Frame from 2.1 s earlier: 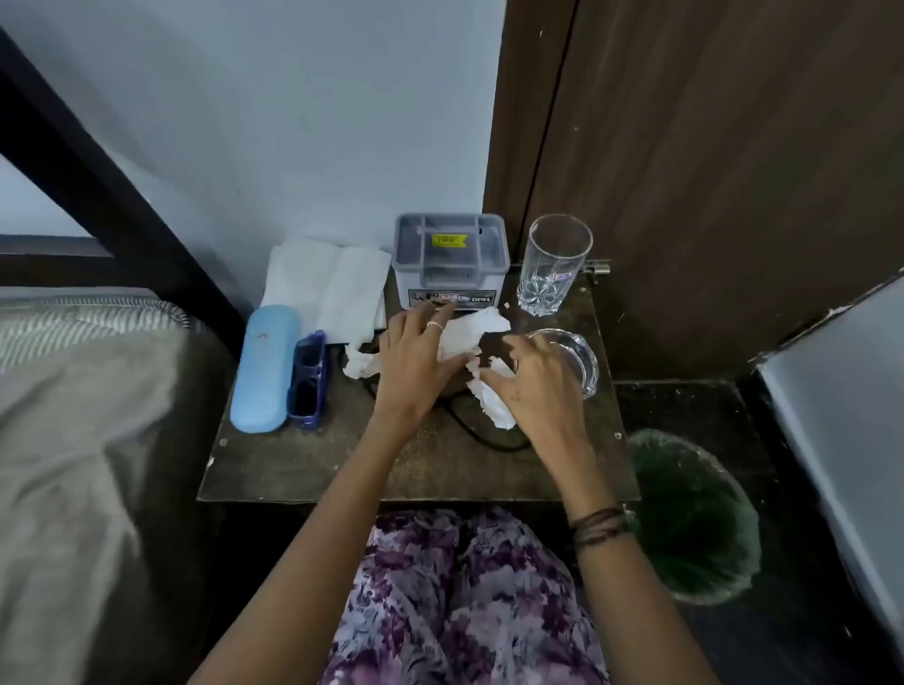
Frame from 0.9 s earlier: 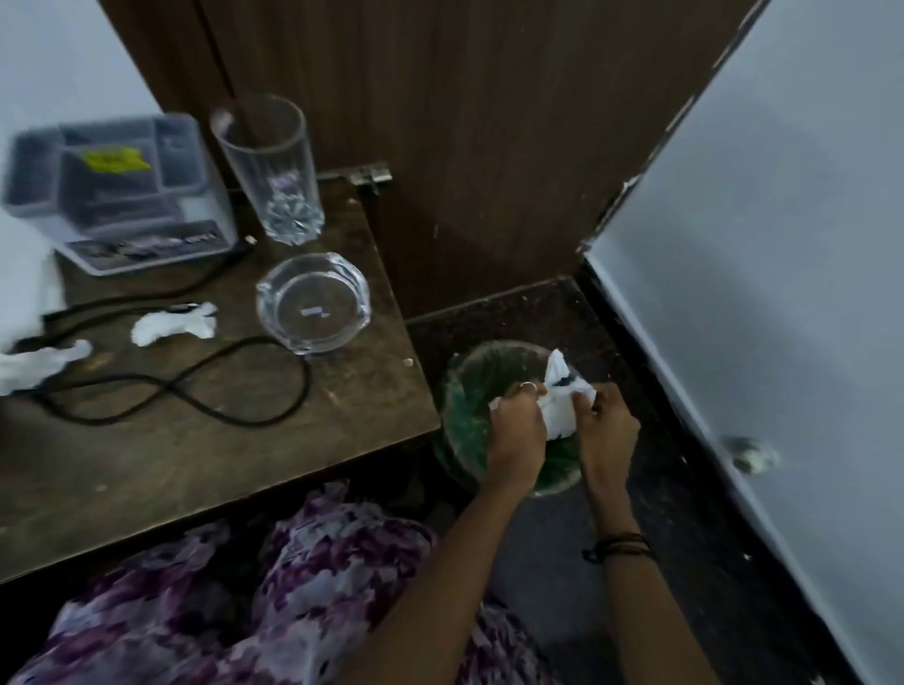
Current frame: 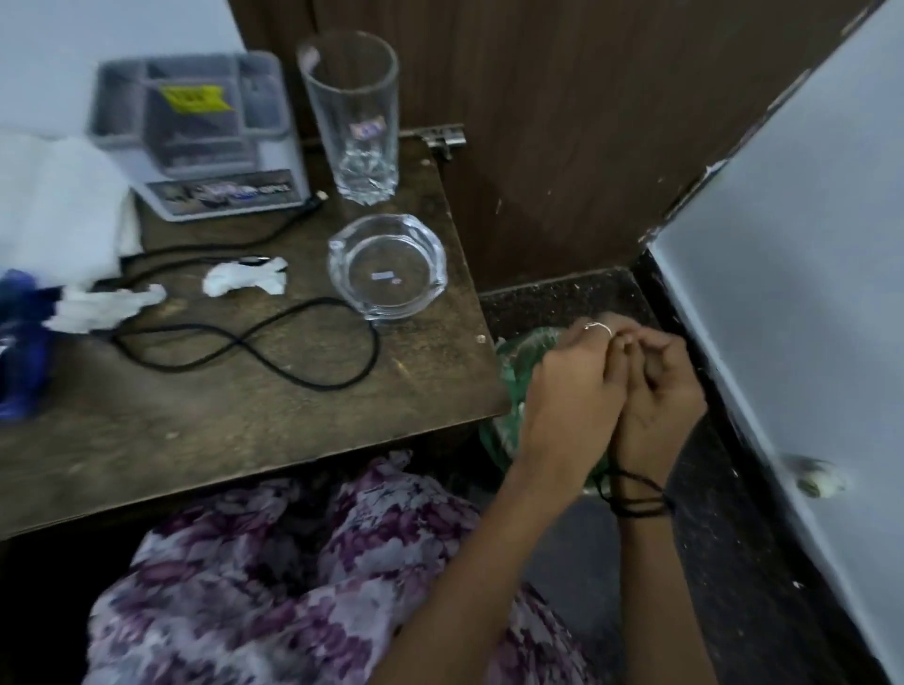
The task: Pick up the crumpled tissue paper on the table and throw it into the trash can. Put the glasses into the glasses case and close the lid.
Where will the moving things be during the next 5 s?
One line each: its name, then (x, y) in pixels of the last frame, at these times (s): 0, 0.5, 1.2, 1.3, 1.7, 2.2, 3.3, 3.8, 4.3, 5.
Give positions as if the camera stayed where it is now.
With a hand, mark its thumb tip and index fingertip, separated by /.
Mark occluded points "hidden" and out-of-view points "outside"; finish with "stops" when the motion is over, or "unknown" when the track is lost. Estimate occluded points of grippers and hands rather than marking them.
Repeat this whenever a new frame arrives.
small crumpled white tissue: (102, 306) (155, 298) (308, 261) (390, 280) (576, 356) (542, 399) hidden hidden hidden hidden
small crumpled white tissue: (244, 277) (263, 275) (358, 251) (454, 273) (607, 379) hidden hidden hidden hidden hidden
light blue glasses case: outside outside outside outside outside outside outside outside outside (142, 270)
left hand: (613, 339)/(620, 336) (92, 316)/(82, 278) (245, 283)/(245, 268) (360, 308)/(356, 292) (589, 374)/(585, 372) (562, 433)/(574, 399) (235, 326)/(244, 283) (121, 325)/(94, 271) outside (195, 325)/(68, 240)
right hand: (631, 337)/(620, 330) (207, 283)/(198, 272) (302, 266)/(308, 225) (418, 280)/(433, 265) (624, 385)/(631, 384) (594, 411)/(595, 404) (244, 314)/(230, 278) (130, 303)/(121, 256) (73, 321)/(66, 275) (141, 293)/(188, 255)

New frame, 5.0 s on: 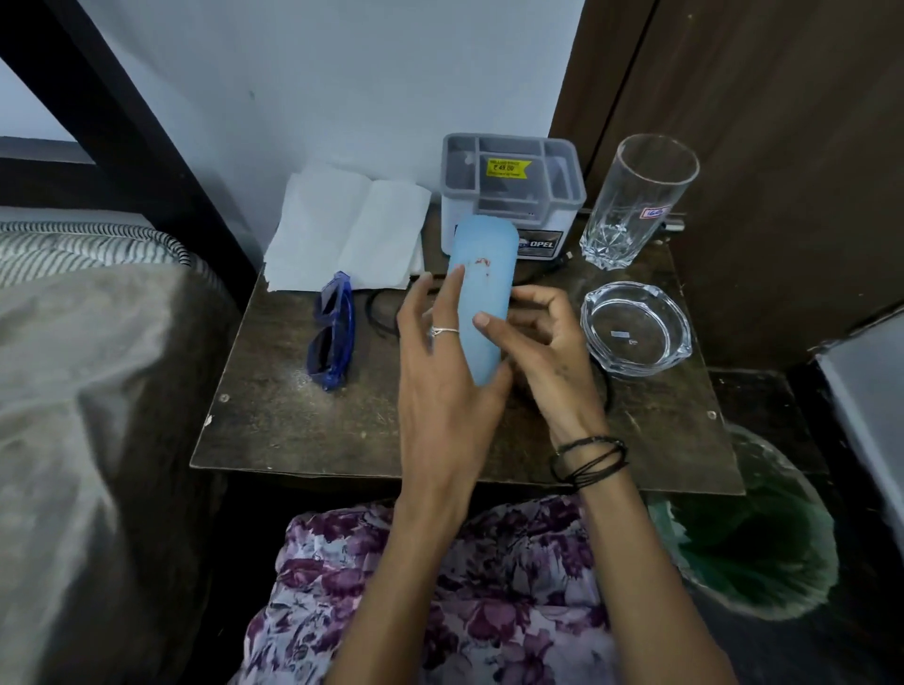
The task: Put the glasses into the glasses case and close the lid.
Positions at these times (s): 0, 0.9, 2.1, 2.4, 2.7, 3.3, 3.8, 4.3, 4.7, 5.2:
light blue glasses case: (480, 294) (464, 382) (464, 376) (471, 370) (470, 369) (464, 373) (469, 377) (465, 368) stops
blue sunglasses: (332, 332) (332, 332) (332, 332) (332, 332) (332, 332) (322, 289) (464, 341) (473, 386) (473, 386) hidden
left hand: (508, 346)/(457, 264) (445, 419)/(421, 344) (440, 422)/(375, 299) (437, 423)/(393, 307) (437, 419)/(394, 307) (437, 421)/(398, 311) (437, 420)/(397, 315) (439, 418)/(388, 327) (436, 420)/(379, 302) (435, 396)/(411, 325)
right hand: (476, 312)/(506, 289) (481, 406)/(473, 349) (472, 337)/(470, 290) (480, 295)/(497, 297) (363, 255)/(394, 267) (320, 269)/(336, 285) (465, 333)/(464, 328) (478, 353)/(473, 335) (554, 339)/(544, 306) (544, 409)/(542, 347)

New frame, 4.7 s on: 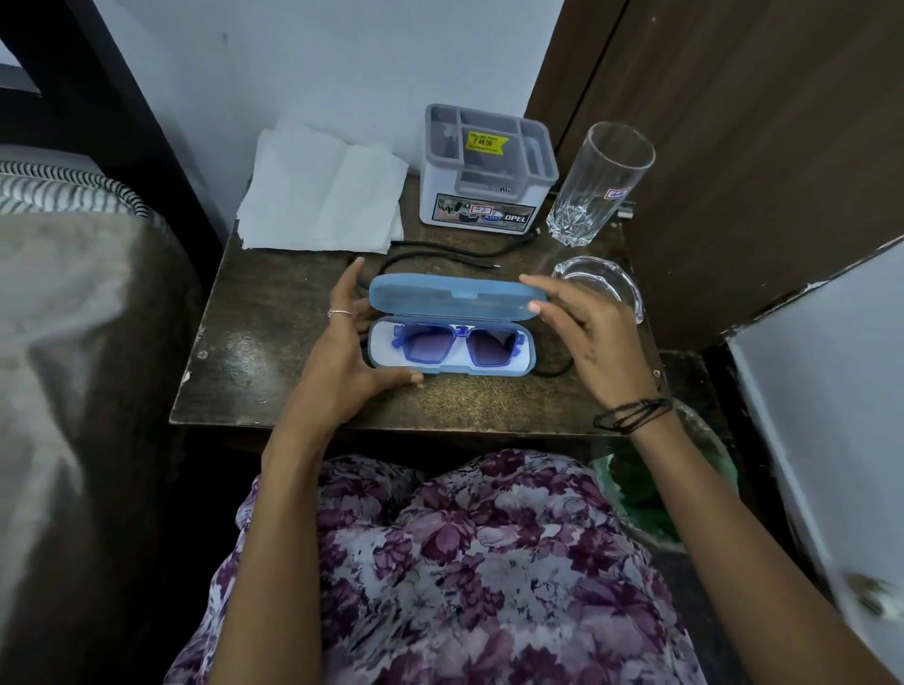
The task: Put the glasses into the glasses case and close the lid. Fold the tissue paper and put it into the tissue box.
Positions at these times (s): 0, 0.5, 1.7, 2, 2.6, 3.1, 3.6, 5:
light blue glasses case: (452, 328) (454, 327) (460, 293) (407, 277) (307, 291) (283, 303) (297, 300) (297, 300)
stack of white tissue sheets: (323, 192) (323, 192) (323, 192) (323, 192) (323, 192) (323, 192) (340, 189) (436, 318)
left hand: (420, 378)/(365, 263) (422, 353)/(400, 285) (415, 320)/(406, 277) (378, 316)/(381, 286) (295, 294)/(275, 276) (271, 296)/(254, 272) (304, 186)/(290, 160) (416, 336)/(370, 300)
right hand: (534, 301)/(525, 271) (522, 365)/(521, 310) (509, 299)/(567, 245) (429, 241)/(444, 244) (304, 248)/(342, 268) (291, 284)/(317, 296) (383, 201)/(399, 210) (470, 348)/(502, 304)

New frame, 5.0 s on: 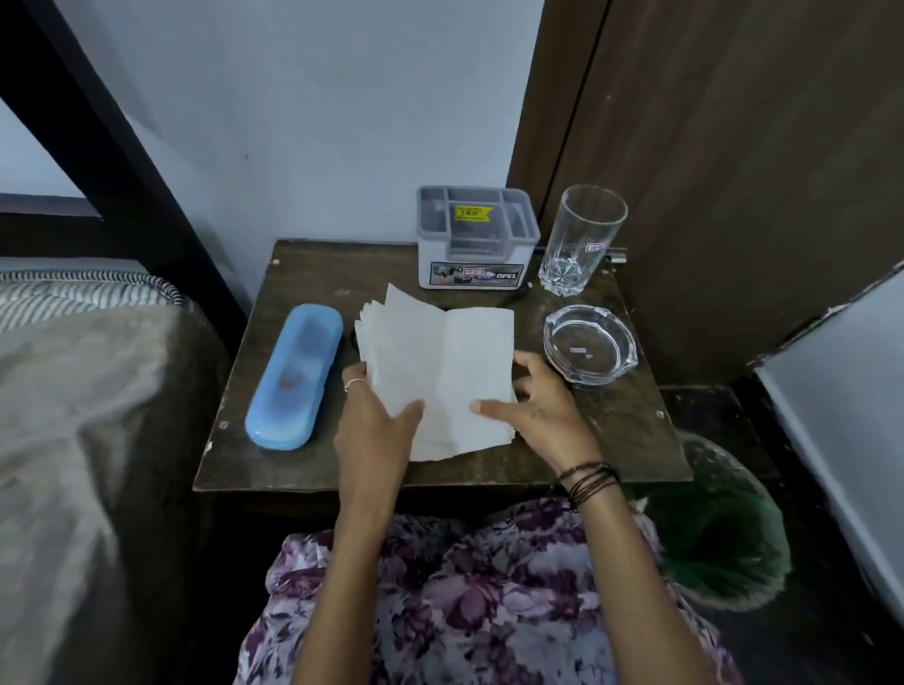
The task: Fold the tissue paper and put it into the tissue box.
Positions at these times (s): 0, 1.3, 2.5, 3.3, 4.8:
left hand: (415, 394)/(372, 363) (410, 396)/(351, 344) (402, 348)/(415, 340) (386, 348)/(401, 344) (406, 363)/(379, 331)
right hand: (466, 402)/(497, 357) (472, 346)/(503, 311) (461, 347)/(504, 308) (449, 357)/(476, 310) (458, 360)/(485, 319)

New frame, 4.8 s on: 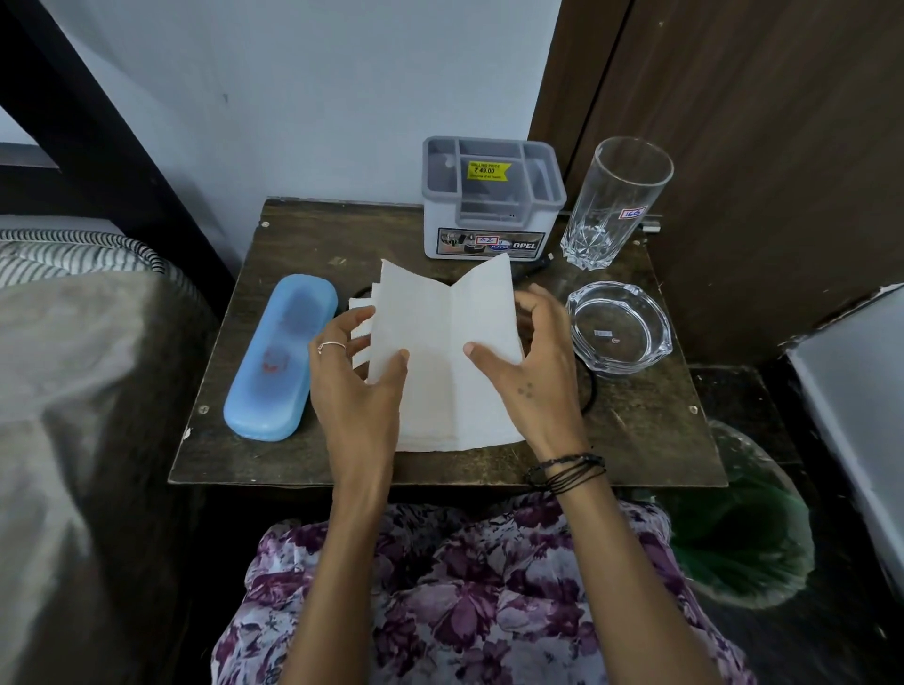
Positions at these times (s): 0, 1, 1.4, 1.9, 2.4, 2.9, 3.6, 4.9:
stack of white tissue sheets: (449, 350) (455, 352) (449, 364) (444, 365) (471, 319) (456, 333) (462, 293) (486, 283)
left hand: (405, 346)/(374, 310) (394, 353)/(379, 322) (396, 346)/(377, 321) (394, 354)/(368, 320) (427, 337)/(347, 270) (419, 334)/(388, 298) (446, 327)/(429, 292) (493, 355)/(483, 314)
right hand: (465, 344)/(498, 297) (486, 317)/(496, 303) (477, 343)/(497, 343) (476, 340)/(515, 299) (489, 336)/(517, 283) (485, 353)/(488, 314) (440, 335)/(464, 292) (483, 322)/(463, 294)

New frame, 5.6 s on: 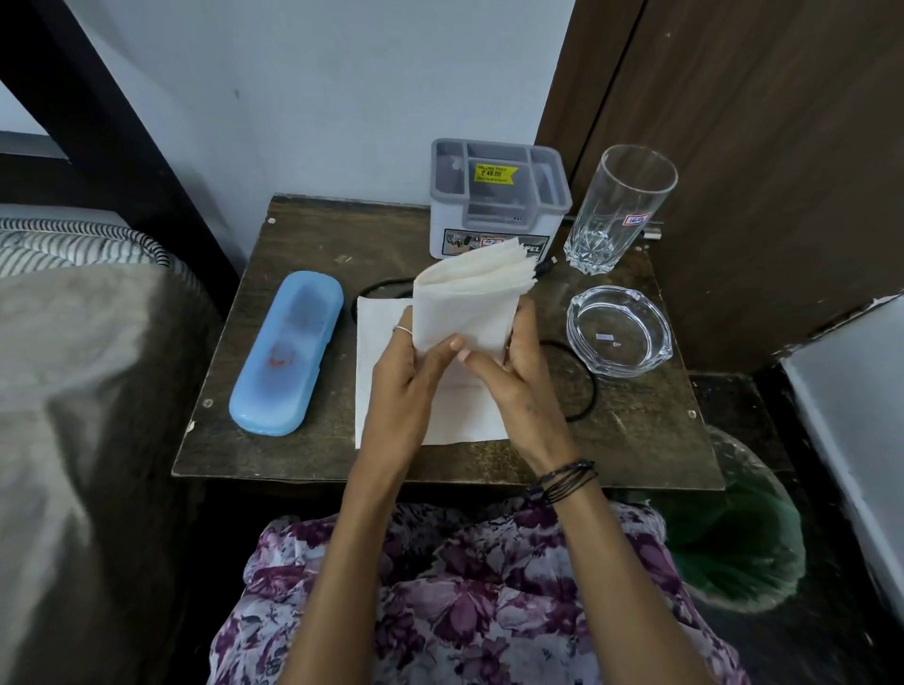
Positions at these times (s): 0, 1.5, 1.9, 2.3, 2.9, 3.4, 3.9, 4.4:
stack of white tissue sheets: (470, 299) (502, 205) (521, 87) (517, 103) (514, 116) (514, 133) (508, 146) (511, 147)
left hand: (454, 333)/(455, 296) (464, 257)/(462, 259) (482, 159)/(483, 142) (463, 165)/(465, 153) (463, 183)/(459, 180) (476, 173)/(464, 177) (497, 158)/(478, 165) (493, 161)/(469, 133)
right hand: (456, 346)/(474, 294) (508, 270)/(507, 252) (539, 146)/(544, 133) (523, 159)/(532, 147) (508, 179)/(525, 139) (517, 160)/(524, 140) (526, 150)/(527, 156) (538, 143)/(543, 129)

